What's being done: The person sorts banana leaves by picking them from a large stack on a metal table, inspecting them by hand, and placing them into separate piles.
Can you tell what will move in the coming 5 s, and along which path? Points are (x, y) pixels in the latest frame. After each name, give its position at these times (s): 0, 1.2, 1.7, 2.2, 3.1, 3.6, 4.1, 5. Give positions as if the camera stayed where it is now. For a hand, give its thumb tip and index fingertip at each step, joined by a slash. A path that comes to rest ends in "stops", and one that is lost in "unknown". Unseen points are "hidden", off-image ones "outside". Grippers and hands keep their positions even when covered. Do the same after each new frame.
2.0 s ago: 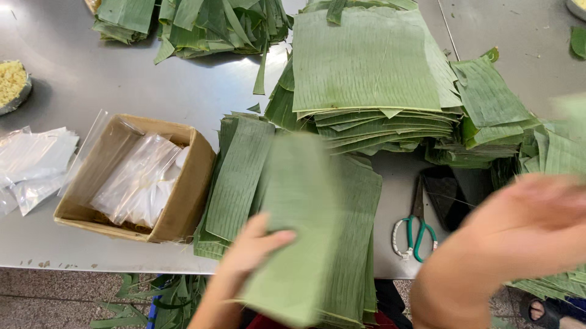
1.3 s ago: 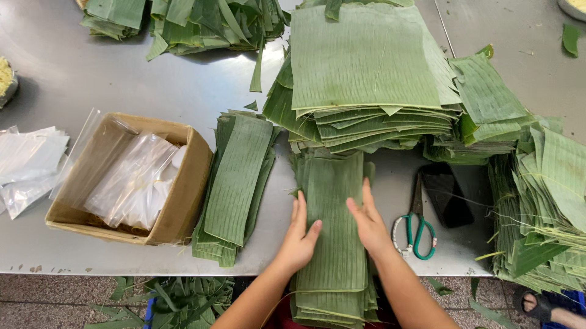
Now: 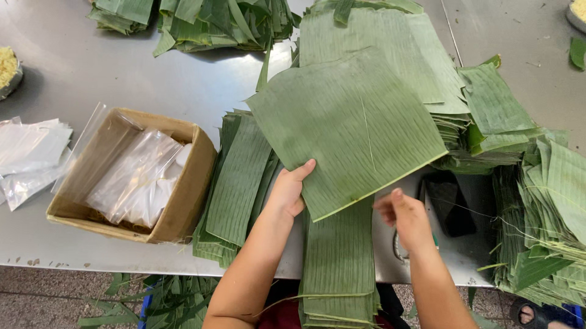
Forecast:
wide banana leaf sheet with yellow rib: (346, 133) (380, 137) (351, 160) (324, 166) (333, 180) (297, 167) (346, 196) (342, 236)
broad green banana leaf sheet: (385, 46) (385, 46) (385, 46) (385, 46) (385, 46) (385, 46) (385, 46) (382, 80)
left hand: (311, 161)/(316, 155) (261, 180)/(277, 162) (280, 158)/(284, 153) (283, 170)/(299, 156) (309, 179)/(311, 164) (234, 154)/(242, 137) (323, 214)/(299, 176) (220, 222)/(212, 202)
right hand: (394, 188)/(379, 196) (407, 166)/(397, 168) (401, 202)/(397, 206) (345, 230)/(339, 224) (381, 211)/(372, 200) (350, 223)/(342, 219) (313, 271)/(315, 260) (350, 134)/(358, 110)

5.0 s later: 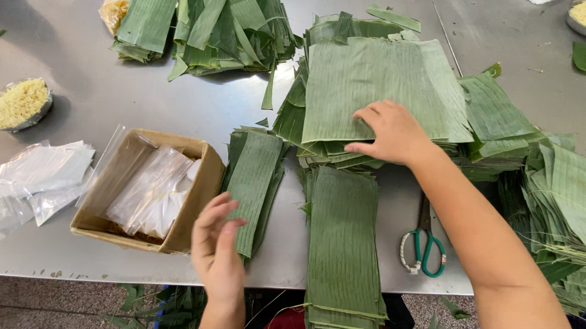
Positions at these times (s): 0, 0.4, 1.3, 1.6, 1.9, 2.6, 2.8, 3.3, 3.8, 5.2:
broad green banana leaf sheet: (371, 90) (370, 89) (363, 171) (253, 168) (347, 240) (344, 249) stops
long torn banana leaf strip: hidden hidden hidden (520, 138) (575, 262) (309, 204) (210, 202) (246, 217) (183, 247) (252, 193)
left hand: (227, 225)/(220, 207) (266, 211)/(267, 195) (314, 187)/(322, 185) (233, 175)/(249, 168) (331, 237)/(316, 205) (285, 199)/(290, 188) (177, 196)/(188, 185) (222, 247)/(247, 205) (166, 242)/(188, 238) (252, 204)/(231, 183)
right hand: (350, 142)/(356, 119) (382, 108)/(383, 101) (391, 214)/(382, 220) (522, 244)/(530, 253) (549, 279)/(551, 291) (376, 233)/(372, 237) (508, 244)/(505, 248) (295, 257)/(289, 262) (314, 284)/(321, 295) (272, 200)/(276, 176)

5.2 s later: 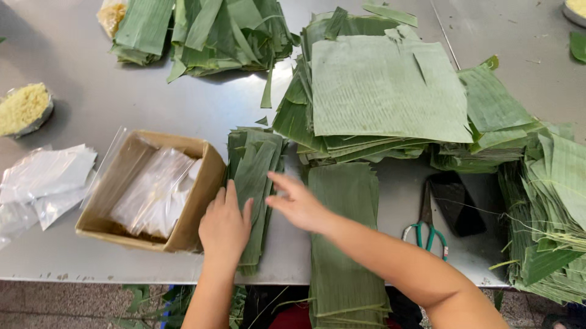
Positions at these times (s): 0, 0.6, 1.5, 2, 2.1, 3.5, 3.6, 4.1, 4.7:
long torn banana leaf strip: (252, 192) (245, 203) (245, 203) (245, 203) (245, 203) hidden hidden hidden hidden
large pale banana leaf sheet with slit: (388, 90) (410, 98) (418, 136) (357, 163) (401, 144) (229, 177) (205, 186) (140, 244) (276, 203)
left hand: (252, 202)/(231, 183) (331, 192)/(335, 175) (288, 164)/(307, 160) (292, 185)/(299, 178) (255, 176)/(259, 173) (248, 195)/(255, 178) (223, 207)/(240, 181) (182, 238)/(188, 217) (273, 211)/(275, 204)
right hand: (272, 198)/(275, 174) (468, 111)/(476, 95) (413, 186)/(406, 181) (403, 191)/(404, 176) (427, 182)/(423, 168) (290, 244)/(290, 250) (281, 236)/(282, 246) (241, 261)/(247, 277) (296, 228)/(289, 224)

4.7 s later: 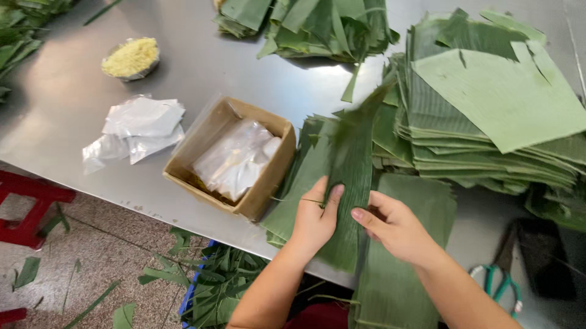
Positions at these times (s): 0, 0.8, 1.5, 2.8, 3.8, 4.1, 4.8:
large pale banana leaf sheet with slit: (350, 183) (326, 173) (330, 179) (526, 122) (421, 27) (387, 92) (496, 45)
ragged pale banana leaf sheet: (502, 93) (502, 93) (502, 93) (502, 93) (513, 66) (518, 59) (444, 150)
pile of narrow banana leaf strips: (307, 183) (323, 171) (318, 177) (406, 163) (383, 48) (368, 105) (425, 80)
left hand: (341, 192)/(343, 185) (312, 179)/(292, 156) (314, 173)/(302, 167) (384, 162)/(375, 142) (369, 96)/(361, 75) (357, 122)/(351, 104) (399, 150)/(405, 146)
right hand: (357, 214)/(350, 209) (341, 229)/(335, 213) (321, 179)/(324, 177) (402, 163)/(421, 140) (511, 106)/(534, 80) (569, 95)/(568, 87) (483, 181)/(457, 186)

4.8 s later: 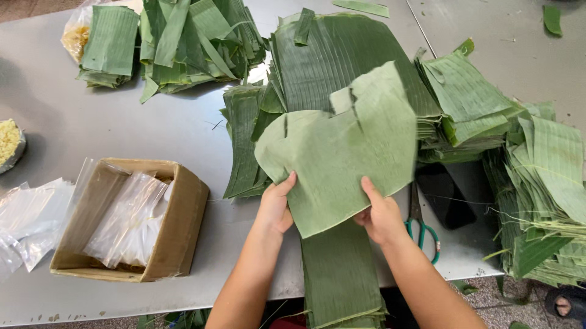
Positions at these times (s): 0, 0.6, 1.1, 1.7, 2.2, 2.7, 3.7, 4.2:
ragged pale banana leaf sheet: (337, 155) (328, 168) (378, 142) (407, 159) (317, 178) (196, 108) (243, 156) (243, 156)
stack of rectangular banana leaf pieces: (341, 270) (341, 270) (341, 270) (341, 270) (341, 270) (341, 270) (331, 256) (343, 275)
left hand: (291, 177)/(297, 169) (290, 186)/(304, 182) (261, 174)/(277, 168) (248, 172)/(253, 166) (316, 196)/(316, 184) (194, 111)/(207, 116) (316, 251)/(307, 232) (323, 268)/(314, 239)
right hand: (371, 179)/(354, 189) (336, 209)/(336, 200) (363, 191)/(361, 187) (411, 187)/(407, 169) (338, 219)/(333, 213) unknown

